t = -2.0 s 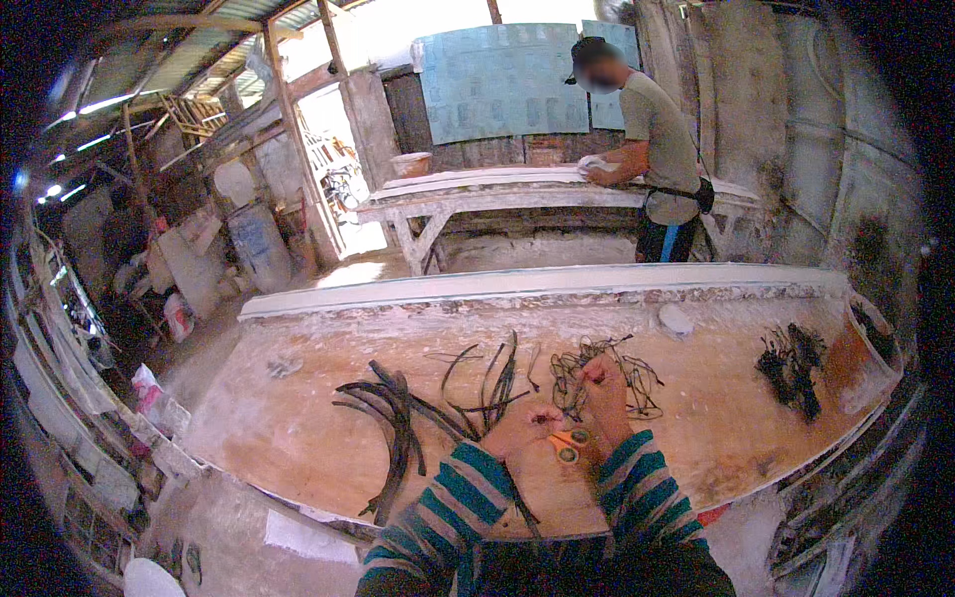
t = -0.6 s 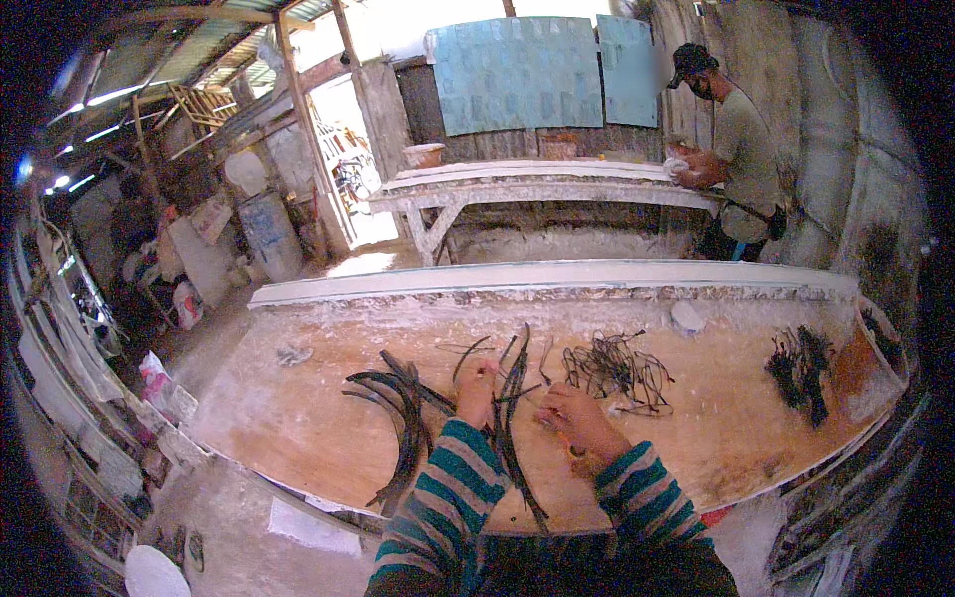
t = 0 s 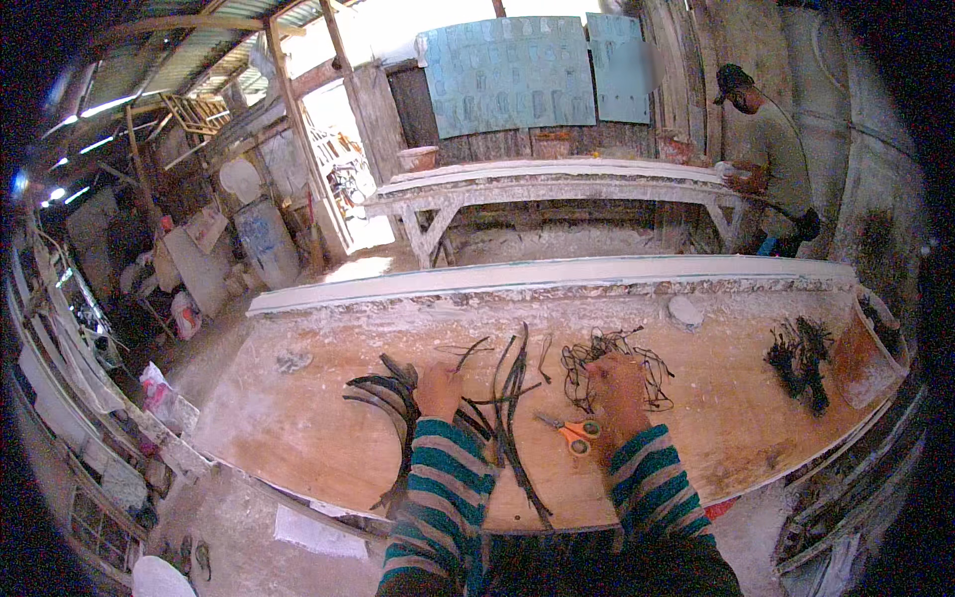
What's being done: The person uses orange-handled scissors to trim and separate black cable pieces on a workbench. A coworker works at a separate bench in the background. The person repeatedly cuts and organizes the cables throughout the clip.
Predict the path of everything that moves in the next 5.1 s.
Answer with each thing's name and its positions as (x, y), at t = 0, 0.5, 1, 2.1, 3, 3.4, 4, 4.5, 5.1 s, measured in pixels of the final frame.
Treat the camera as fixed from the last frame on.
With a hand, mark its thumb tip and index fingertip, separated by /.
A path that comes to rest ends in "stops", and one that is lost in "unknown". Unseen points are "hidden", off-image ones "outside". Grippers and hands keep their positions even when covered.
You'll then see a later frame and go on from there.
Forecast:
black cable strip: (460, 364) (472, 356) (528, 380) (542, 365) (584, 325) (542, 346) (544, 344) (535, 347) (527, 350)
thin black wire strand: (594, 369) (600, 350) hidden hidden hidden hidden hidden hidden hidden
left hand: (461, 374)/(451, 370) (466, 375)/(461, 365) (510, 374)/(514, 368) (501, 367)/(501, 361) (519, 380)/(516, 376) (544, 389)/(548, 388) stops
right hand: (592, 369)/(597, 371) (599, 365)/(610, 336) (573, 364)/(549, 382) (579, 383)/(567, 378) (588, 366)/(584, 361) (551, 393)/(550, 393) (554, 392)/(556, 391) (551, 393)/(553, 394) (552, 415)/(546, 403)

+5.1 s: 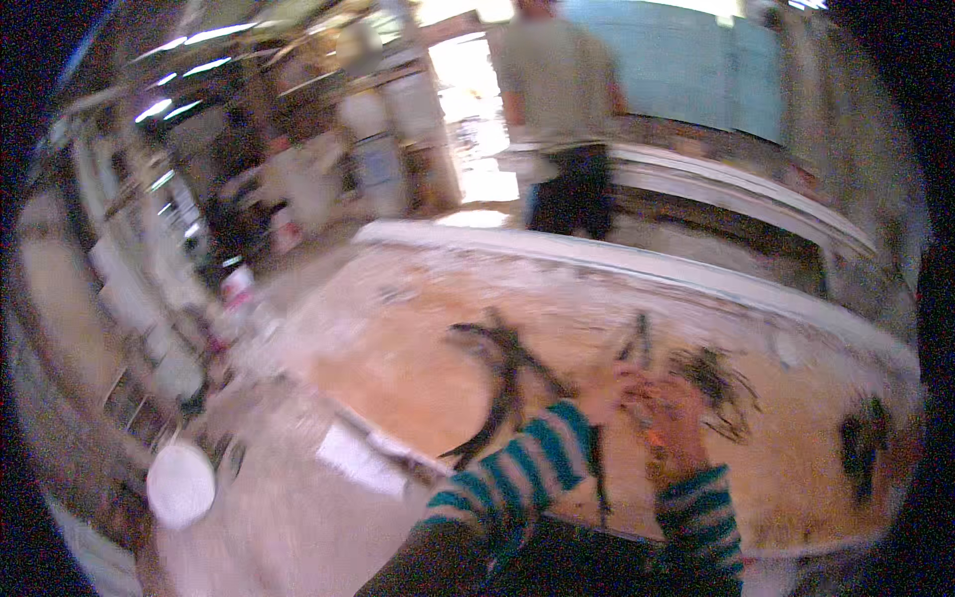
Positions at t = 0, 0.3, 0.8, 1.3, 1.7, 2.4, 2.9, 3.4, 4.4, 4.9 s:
black cable strip: (642, 340) (641, 338) (633, 334) (641, 340) (649, 346) (661, 343) (660, 372) (655, 379) (658, 387) (660, 385)
right hand: (646, 412)/(645, 399) (663, 390)/(665, 387) (660, 394)/(658, 384) (663, 388)/(664, 390) (660, 384)/(659, 392) (667, 381)/(666, 388) (669, 383)/(665, 384) (663, 393)/(661, 391) (661, 386)/(664, 389) (667, 383)/(668, 385)

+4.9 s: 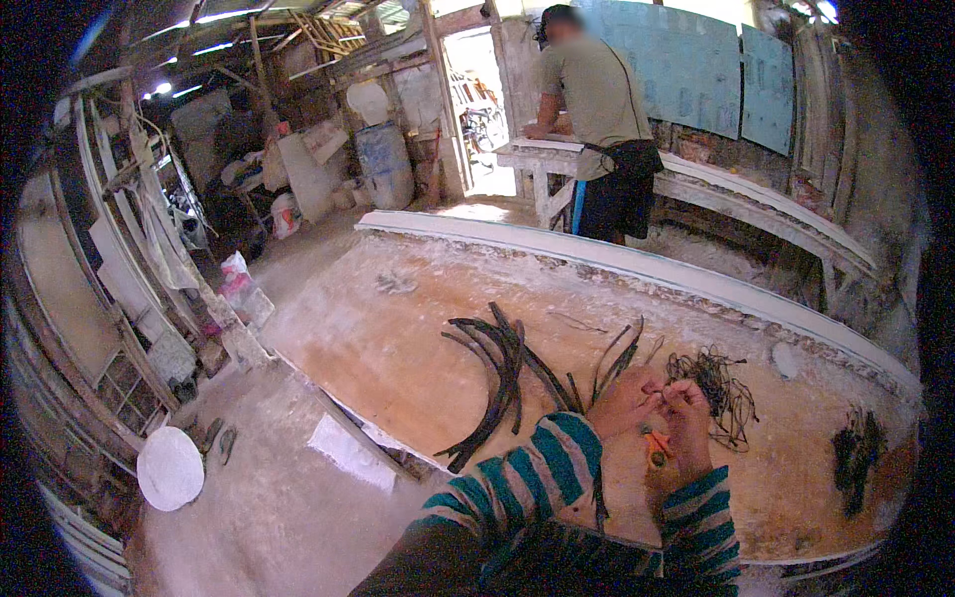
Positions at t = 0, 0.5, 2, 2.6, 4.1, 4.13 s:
black cable strip: (661, 391) (661, 388) (655, 393) (661, 381) (646, 414) (648, 414)
left hand: (659, 396)/(653, 387) (652, 390)/(654, 374) (649, 392)/(653, 383) (655, 390)/(658, 378) (650, 376)/(647, 379) (653, 374)/(649, 378)
right hand: (669, 389)/(670, 391) (667, 392)/(667, 390) (660, 396)/(661, 399) (663, 390)/(664, 391) (665, 407)/(665, 406) (665, 410)/(667, 411)

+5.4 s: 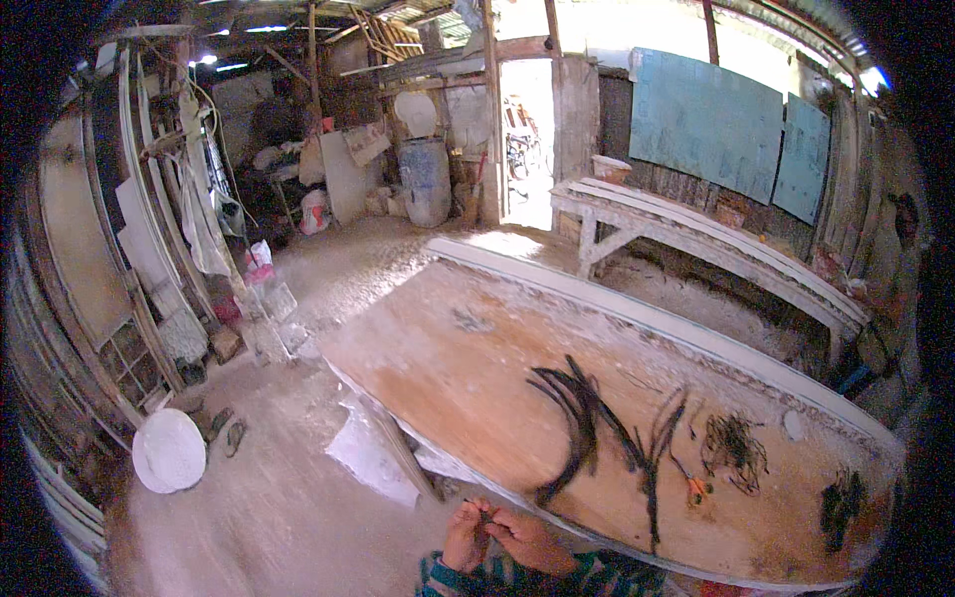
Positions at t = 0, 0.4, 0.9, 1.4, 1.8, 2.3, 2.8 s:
black cable strip: (485, 518) (314, 433) hidden hidden hidden hidden hidden
left hand: (477, 506)/(484, 511) (305, 426)/(317, 428) (317, 490)/(321, 490) (308, 477)/(306, 479) (244, 451)/(243, 453) (261, 366)/(259, 370) (287, 312)/(285, 317)
right hand: (487, 532)/(488, 525) (318, 450)/(317, 435) (591, 400)/(597, 395) (411, 363)/(417, 351) (321, 382)/(326, 380) (383, 384)/(390, 385) (354, 285)/(353, 286)

